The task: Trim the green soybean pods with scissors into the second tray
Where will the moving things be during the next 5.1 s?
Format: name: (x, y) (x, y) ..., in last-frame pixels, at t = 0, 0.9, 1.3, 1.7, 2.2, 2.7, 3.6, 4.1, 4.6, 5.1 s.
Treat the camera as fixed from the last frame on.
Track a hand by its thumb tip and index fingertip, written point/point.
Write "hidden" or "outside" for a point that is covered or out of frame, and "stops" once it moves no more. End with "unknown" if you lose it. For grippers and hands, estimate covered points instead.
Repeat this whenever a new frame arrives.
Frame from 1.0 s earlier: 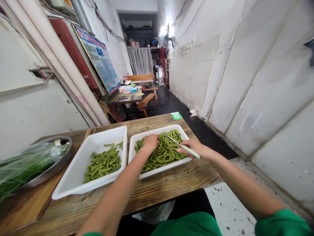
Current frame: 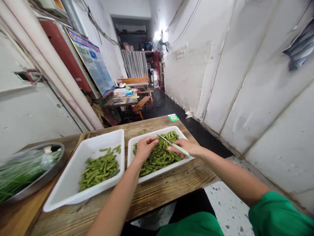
scissors with pale green handles: (174, 146) (179, 148) (180, 146) (173, 148) (174, 151) (180, 151) (175, 145) (172, 151) (174, 151) (175, 151)
green soybean pod: (156, 140) (160, 145) (158, 142) (157, 140) (159, 145) (134, 143) hidden hidden hidden hidden
green soybean pod: hidden hidden hidden hidden hidden hidden (155, 139) (157, 147) stops
left hand: (158, 141)/(158, 138) (163, 147)/(163, 146) (160, 142)/(160, 141) (158, 141)/(157, 138) (162, 144)/(159, 144) (142, 148)/(141, 145) (156, 140)/(156, 140) (159, 146)/(159, 145) stops
right hand: (168, 151)/(176, 152) (171, 153)/(178, 155) (174, 151)/(181, 152) (168, 153)/(174, 148) (169, 157)/(177, 155) (176, 161)/(182, 158) (174, 149)/(175, 145) (170, 158)/(170, 152) unknown

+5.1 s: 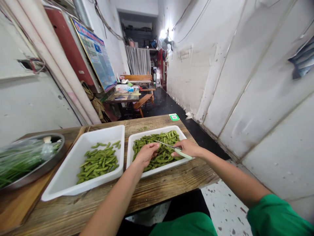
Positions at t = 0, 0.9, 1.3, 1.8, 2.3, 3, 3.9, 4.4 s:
scissors with pale green handles: (175, 149) (173, 149) (179, 152) (182, 148) (182, 146) (176, 149) (175, 148) (174, 148)
left hand: (161, 145)/(160, 145) (159, 144)/(159, 143) (161, 148)/(161, 150) (156, 136)/(154, 138) unknown
right hand: (172, 155)/(177, 154) (171, 155)/(174, 152) (176, 158)/(182, 158) (179, 152)/(182, 150) (179, 151)/(181, 149) (174, 156)/(177, 153) (172, 154)/(175, 150) (171, 155)/(177, 155)

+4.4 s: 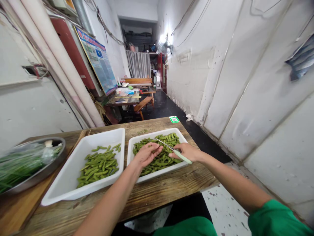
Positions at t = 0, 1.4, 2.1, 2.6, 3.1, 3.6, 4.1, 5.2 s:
scissors with pale green handles: (174, 151) (184, 153) (176, 184) (176, 182) (179, 176) (176, 179) stops
green soybean pod: hidden (156, 142) (161, 171) (160, 168) (154, 162) (156, 164) (160, 166) hidden
left hand: (159, 146)/(157, 146) (159, 144)/(160, 141) (164, 170)/(163, 170) (163, 168)/(165, 171) (159, 162)/(158, 161) (160, 163)/(162, 165) (162, 166)/(161, 176) (139, 170)/(141, 175)
right hand: (171, 158)/(177, 158) (180, 157)/(182, 153) (170, 190)/(170, 188) (170, 186)/(174, 192) (172, 181)/(172, 180) (171, 188)/(169, 182) (172, 188)/(172, 186) (172, 185)/(171, 185)

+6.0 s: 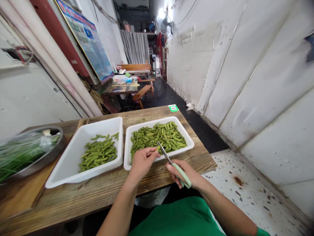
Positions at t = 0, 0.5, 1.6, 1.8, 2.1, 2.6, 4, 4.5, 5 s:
green soybean pod: (158, 150) (151, 147) (127, 144) hidden hidden hidden hidden hidden hidden
green soybean pod: hidden hidden hidden hidden (144, 156) (148, 148) (149, 146) (151, 146) (145, 146)
left hand: (158, 152)/(159, 149) (154, 148)/(153, 145) (132, 146)/(129, 142) (125, 149)/(124, 141) (144, 156)/(148, 156) (149, 147)/(151, 148) (151, 145)/(148, 144) (152, 145)/(147, 146) (142, 144)/(137, 144)

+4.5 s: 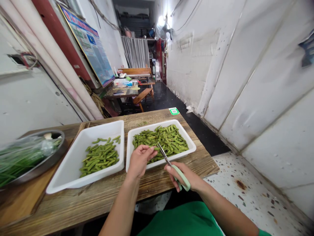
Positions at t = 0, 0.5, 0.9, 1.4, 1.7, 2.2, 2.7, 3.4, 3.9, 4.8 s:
green soybean pod: hidden hidden (149, 154) (153, 149) (149, 148) (148, 146) (150, 147) (155, 150) (154, 151) (152, 149)
left hand: (155, 148)/(150, 149) (144, 147)/(140, 147) (146, 154)/(150, 151) (153, 151)/(157, 150) (148, 146)/(144, 150) (147, 147)/(144, 143) (152, 146)/(151, 146) (157, 150)/(156, 150) (157, 150)/(155, 151) (152, 146)/(147, 149)
right hand: (167, 167)/(167, 174) (166, 171)/(169, 174) (170, 166)/(168, 171) (172, 168)/(171, 171) (169, 170)/(169, 173) (166, 174)/(165, 175) (167, 173)/(168, 175) (165, 169)/(166, 172) (164, 168)/(167, 172) (161, 168)/(161, 174)

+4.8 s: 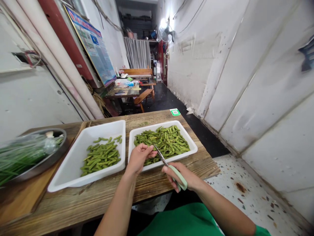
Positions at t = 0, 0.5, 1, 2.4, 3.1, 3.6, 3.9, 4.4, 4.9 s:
scissors with pale green handles: (169, 166) (169, 167) (168, 168) (175, 165) stops
left hand: (154, 146)/(149, 149) (157, 148)/(151, 151) (157, 148)/(151, 151) (157, 150)/(159, 149) (156, 151)/(154, 149) (159, 153)/(157, 150) (159, 153)/(158, 152) (119, 145)/(119, 142) (144, 153)/(147, 153)
right hand: (163, 168)/(163, 174) (165, 167)/(161, 174) (163, 168)/(163, 176) (170, 166)/(169, 172) (167, 168)/(172, 173) (166, 169)/(171, 173) (166, 170)/(171, 173) (172, 165)/(171, 171) (171, 166)/(171, 172)

